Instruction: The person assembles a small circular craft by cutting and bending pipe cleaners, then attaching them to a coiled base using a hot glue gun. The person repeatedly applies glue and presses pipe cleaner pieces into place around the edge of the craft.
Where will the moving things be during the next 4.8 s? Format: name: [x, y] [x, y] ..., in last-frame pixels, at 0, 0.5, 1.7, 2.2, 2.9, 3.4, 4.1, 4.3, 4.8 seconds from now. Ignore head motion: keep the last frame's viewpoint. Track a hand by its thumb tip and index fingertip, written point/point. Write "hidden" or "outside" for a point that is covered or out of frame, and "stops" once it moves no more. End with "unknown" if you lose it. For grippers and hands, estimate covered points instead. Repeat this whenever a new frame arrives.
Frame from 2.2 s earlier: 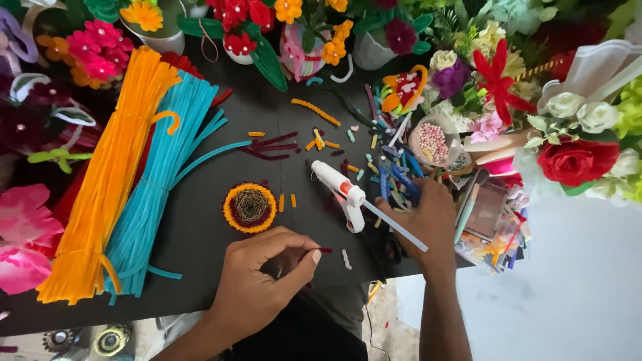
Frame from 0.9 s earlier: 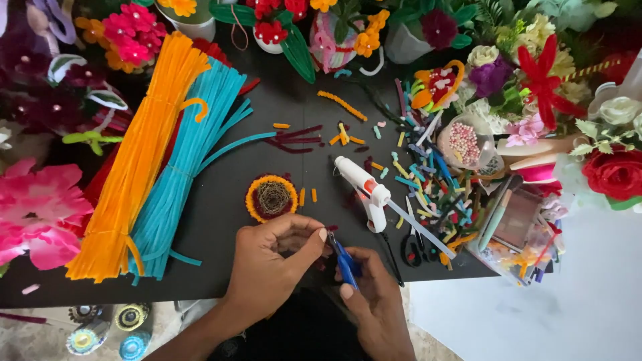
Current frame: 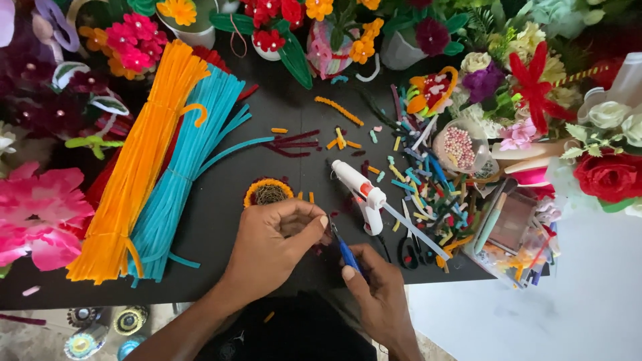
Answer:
blue-handled cutting pliers: [346, 253] [332, 242] [318, 237] stops
curved maroon pipe cleaner piece: [321, 239] hidden [241, 182] stops
curved maroon pipe cleaner piece: [268, 218] [268, 218] hidden hidden [261, 245] [261, 249] [293, 169] stops
left hand: [325, 222]/[329, 224] [257, 178]/[257, 167] [239, 204]/[240, 183] [231, 204]/[233, 185] [224, 235]/[241, 241] [227, 236]/[248, 248] [285, 226]/[244, 181] [281, 226]/[244, 183] [286, 225]/[250, 183]
right hand: [344, 264]/[338, 268] [318, 259]/[348, 238] [253, 218]/[255, 204] [243, 216]/[246, 219] [270, 229]/[260, 236] [262, 234]/[257, 244] [295, 172]/[294, 169] [307, 229]/[310, 222] [367, 236]/[392, 216]

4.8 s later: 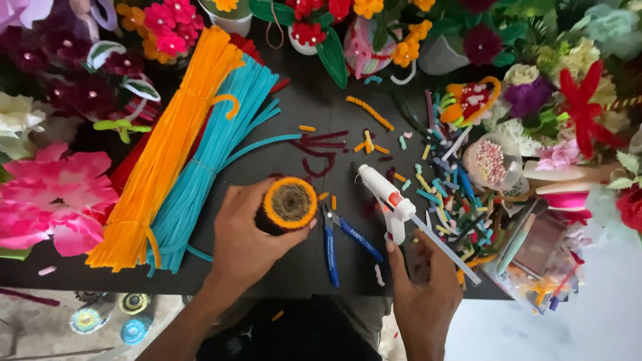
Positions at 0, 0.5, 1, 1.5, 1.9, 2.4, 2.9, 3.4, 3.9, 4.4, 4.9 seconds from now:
white hot glue gun: [387, 195] [388, 195] [409, 200] [463, 246] [403, 241] [370, 224] [368, 221] [369, 219] [372, 218] [376, 218] [380, 217]
round coiled craft base with orange and maroon trim: [290, 203] [242, 202] [286, 214] [320, 213] [336, 191] [325, 178] stops
left hand: [309, 229]/[277, 182] [278, 237]/[244, 175] [320, 249]/[298, 192] [353, 240]/[328, 174] [359, 211]/[343, 160] [343, 200]/[329, 149] stops
right hand: [391, 248]/[418, 230] [371, 225]/[399, 207] [389, 218]/[399, 231] [432, 253]/[427, 234] [381, 248]/[379, 236] [353, 231]/[361, 230] [350, 229]/[362, 233] [350, 228]/[365, 229] [351, 229]/[368, 225] [353, 229]/[373, 224] [358, 228]/[375, 221]

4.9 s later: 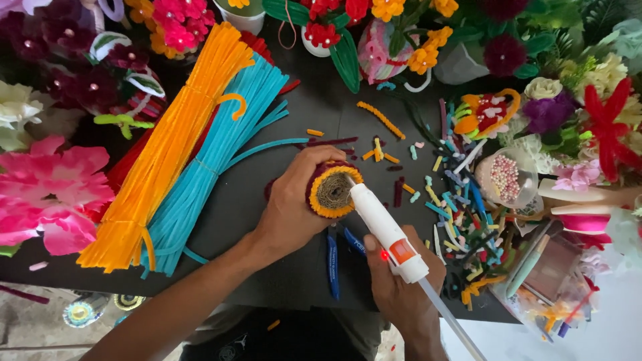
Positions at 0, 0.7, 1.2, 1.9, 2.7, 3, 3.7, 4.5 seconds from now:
white hot glue gun: [389, 232] [392, 232] [394, 233] [394, 237] [391, 241] [390, 243] [387, 250] [382, 253]
right hand: [365, 243]/[383, 235] [368, 244]/[384, 248] [369, 245]/[385, 232] [371, 250]/[386, 241] [369, 254]/[387, 242] [368, 255]/[383, 252] [365, 262]/[380, 257] [362, 267]/[376, 262]

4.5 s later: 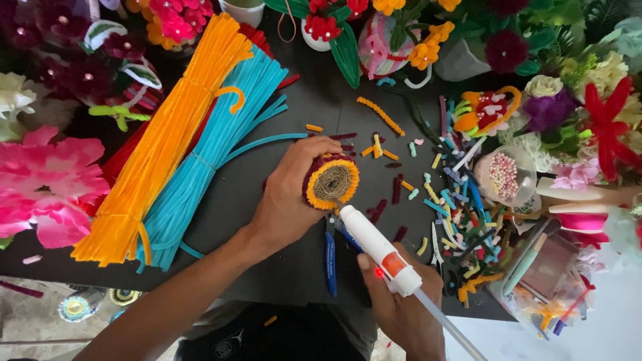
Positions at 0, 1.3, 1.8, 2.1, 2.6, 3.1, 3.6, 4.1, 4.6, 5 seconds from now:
white hot glue gun: [380, 250] [370, 253] [390, 242] [392, 231] [389, 230] [386, 232] [382, 232] [375, 234] [369, 237] [366, 242]
right hand: [360, 263]/[374, 258] [351, 265]/[366, 269] [368, 253]/[366, 242] [367, 241]/[379, 232] [363, 241]/[378, 234] [360, 243]/[379, 230] [356, 244]/[373, 237] [350, 246]/[366, 245] [346, 248]/[363, 255] [341, 254]/[360, 260]

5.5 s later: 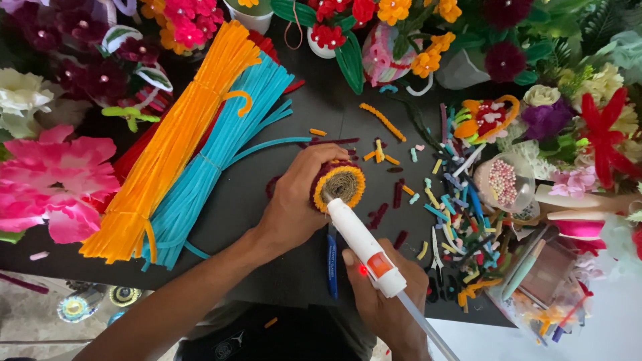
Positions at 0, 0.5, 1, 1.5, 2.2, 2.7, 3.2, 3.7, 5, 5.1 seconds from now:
white hot glue gun: [366, 247] [365, 250] [365, 254] [366, 256] [380, 260] [376, 256] [381, 256] [403, 246] [396, 235] [395, 235]
right hand: [343, 256]/[364, 268] [344, 259]/[368, 277] [343, 265]/[365, 273] [346, 266]/[366, 276] [357, 270]/[372, 273] [356, 267]/[369, 274] [362, 267]/[374, 261] [381, 256]/[386, 264] [372, 248]/[388, 243] [372, 248]/[388, 243]

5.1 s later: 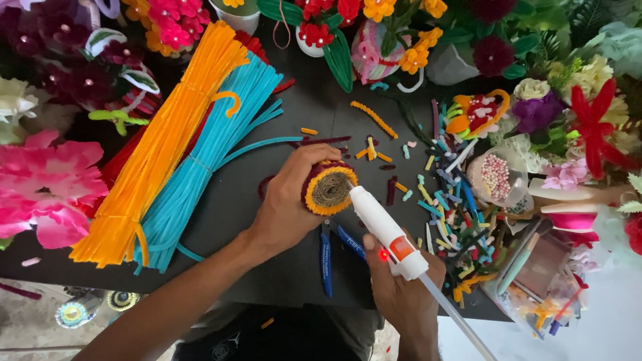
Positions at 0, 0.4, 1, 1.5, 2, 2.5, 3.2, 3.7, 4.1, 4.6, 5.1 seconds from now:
white hot glue gun: [388, 232] [389, 232] [476, 225] [427, 211] [404, 210] [407, 211] [392, 208] stops
round coiled craft base with orange and maroon trim: [330, 189] [329, 187] [309, 175] [261, 207] [268, 237] [262, 238] [257, 236] [257, 236] [272, 226] [272, 222] [272, 221]
curved maroon pipe cleaner piece: [263, 185] [263, 185] [263, 185] [263, 185] [263, 185] [263, 185] [263, 185] [262, 170] [266, 221] [261, 214] [265, 212]
left hand: [345, 205]/[335, 156] [345, 206]/[335, 155] [348, 198]/[314, 146] [308, 234]/[269, 175] [303, 258]/[263, 207] [293, 272]/[245, 204] [278, 273]/[233, 211] [272, 273]/[227, 212] [281, 254]/[252, 204] [281, 259]/[248, 216] [279, 254]/[259, 223]
right hand: [365, 246]/[381, 240] [366, 245]/[380, 248] [452, 232]/[440, 234] [409, 228]/[421, 217] [388, 225]/[408, 231] [387, 253]/[421, 237] [273, 182]/[274, 173] [280, 172]/[280, 168] [281, 220]/[286, 217] [277, 216]/[279, 213] [276, 214]/[276, 207]

